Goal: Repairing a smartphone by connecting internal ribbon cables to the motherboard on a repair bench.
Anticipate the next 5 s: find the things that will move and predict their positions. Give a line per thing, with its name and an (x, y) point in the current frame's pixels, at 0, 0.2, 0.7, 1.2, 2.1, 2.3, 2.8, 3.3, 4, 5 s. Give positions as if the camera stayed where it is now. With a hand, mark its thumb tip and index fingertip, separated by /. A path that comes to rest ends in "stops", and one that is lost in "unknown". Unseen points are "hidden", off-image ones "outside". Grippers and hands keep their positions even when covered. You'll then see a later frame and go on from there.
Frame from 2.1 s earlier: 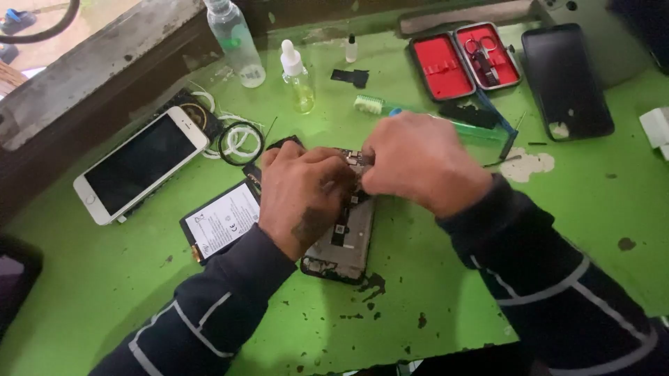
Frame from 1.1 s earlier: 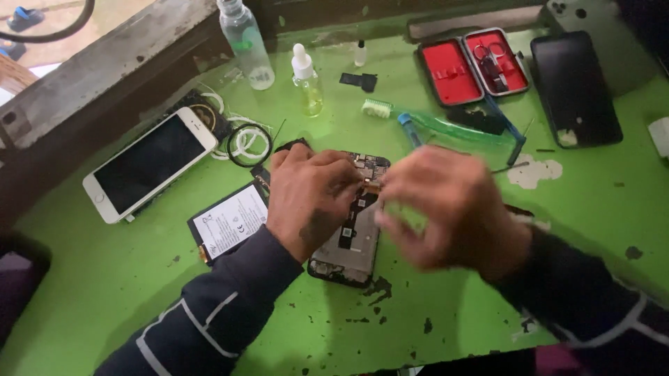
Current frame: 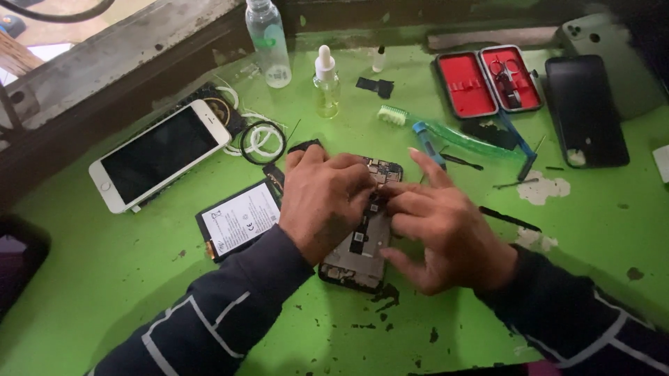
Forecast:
right hand: (379, 245)/(393, 240) (379, 246)/(394, 238) (362, 238)/(380, 223) (357, 243)/(379, 222) (358, 246)/(386, 228) (389, 238)/(405, 236) (431, 211)/(425, 231) (406, 218)/(420, 231) (390, 235)/(404, 232) (410, 229)/(415, 232)

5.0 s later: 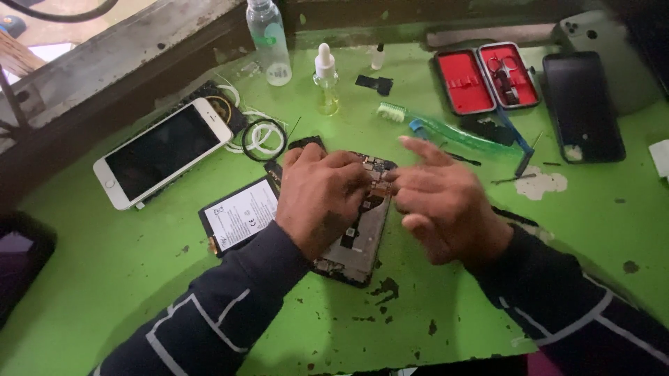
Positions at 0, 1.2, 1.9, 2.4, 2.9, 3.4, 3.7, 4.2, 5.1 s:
left hand: (367, 179)/(364, 189) (379, 194)/(374, 190) (380, 198)/(366, 195) (378, 185)/(372, 186) (375, 184)/(368, 189) (376, 179)/(364, 186) (381, 179)/(368, 187) (369, 167)/(360, 182) (384, 181)/(371, 187)
right hand: (406, 223)/(411, 227) (418, 190)/(404, 196) (411, 193)/(398, 197) (424, 189)/(402, 194) (425, 189)/(402, 194) (417, 187)/(402, 196) (418, 189)/(399, 196) (426, 183)/(401, 190) (425, 181)/(404, 192)

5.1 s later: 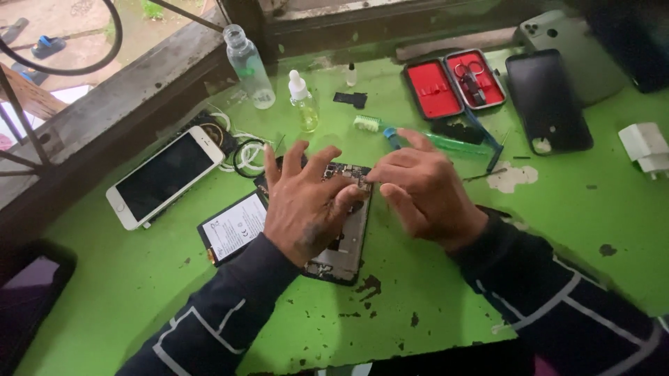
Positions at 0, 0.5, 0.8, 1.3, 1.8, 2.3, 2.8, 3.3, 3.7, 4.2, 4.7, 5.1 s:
opened smartphone with exposed motherboard: (336, 222) (336, 222) (336, 223) (336, 220) (343, 223) (346, 228) stops
left hand: (357, 186)/(352, 193) (347, 187)/(354, 194) (354, 198)/(357, 198) (335, 196)/(339, 176) (336, 195)/(336, 162) (347, 201)/(350, 192) (353, 215)/(353, 194) (355, 214)/(356, 190) (354, 217)/(354, 190) (352, 219)/(355, 195) (356, 217)/(355, 198) (359, 217)/(355, 195)
right hand: (386, 182)/(377, 195) (387, 170)/(378, 183) (382, 164)/(380, 174) (386, 176)/(367, 165) (387, 174)/(367, 166) (379, 173)/(366, 167) (390, 170)/(368, 170) (390, 175)/(366, 172) (385, 176)/(370, 172) (381, 180)/(370, 187) (380, 179)/(366, 184) (385, 177)/(362, 178)

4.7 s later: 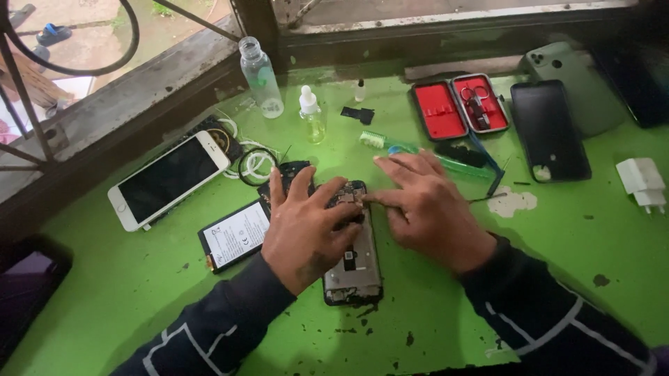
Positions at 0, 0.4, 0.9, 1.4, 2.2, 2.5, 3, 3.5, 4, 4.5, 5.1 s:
left hand: (358, 229)/(357, 210) (361, 230)/(357, 208) (360, 224)/(358, 207) (362, 223)/(360, 209) (357, 229)/(356, 208) (357, 231)/(352, 206) (357, 230)/(347, 201) (345, 216)/(347, 195) (340, 210)/(352, 198) (343, 212)/(359, 208) (346, 214)/(360, 209)
right hand: (384, 194)/(369, 198) (389, 192)/(365, 192) (389, 195)/(366, 193) (389, 197)/(364, 190) (387, 195)/(365, 193) (392, 194)/(364, 199) (395, 201)/(365, 207) (397, 199)/(364, 207) (397, 209)/(366, 206) (399, 200)/(371, 201) (397, 198)/(367, 182)

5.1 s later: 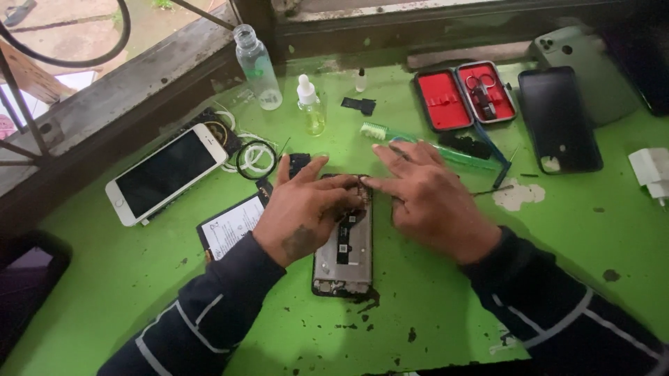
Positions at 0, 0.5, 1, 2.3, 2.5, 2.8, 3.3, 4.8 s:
left hand: (346, 210)/(360, 204) (338, 211)/(362, 201) (345, 226)/(363, 207) (344, 211)/(358, 208) (341, 208)/(356, 210) (338, 217)/(361, 207) (340, 223)/(365, 205) (339, 216)/(358, 204)

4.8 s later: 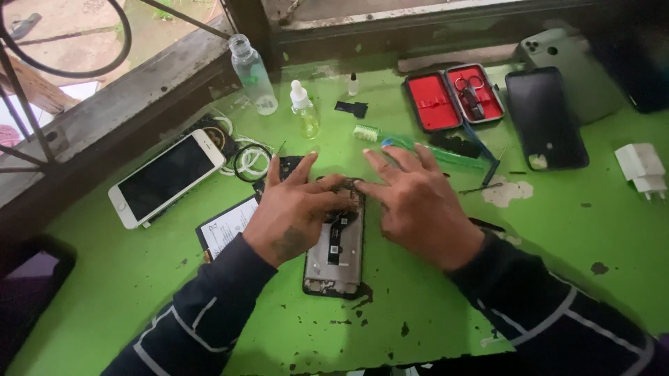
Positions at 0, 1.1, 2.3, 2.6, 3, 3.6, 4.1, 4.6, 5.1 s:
left hand: (334, 216)/(352, 205) (343, 210)/(351, 209) (338, 208)/(354, 198) (347, 227)/(356, 211) (346, 223)/(355, 208) (343, 215)/(353, 207) (340, 212)/(346, 205) (340, 222)/(353, 204) (342, 214)/(349, 203)
right hand: (384, 197)/(361, 183) (367, 202)/(355, 180) (373, 201)/(357, 185) (389, 190)/(364, 175) (392, 186)/(367, 173) (385, 190)/(363, 180) stops

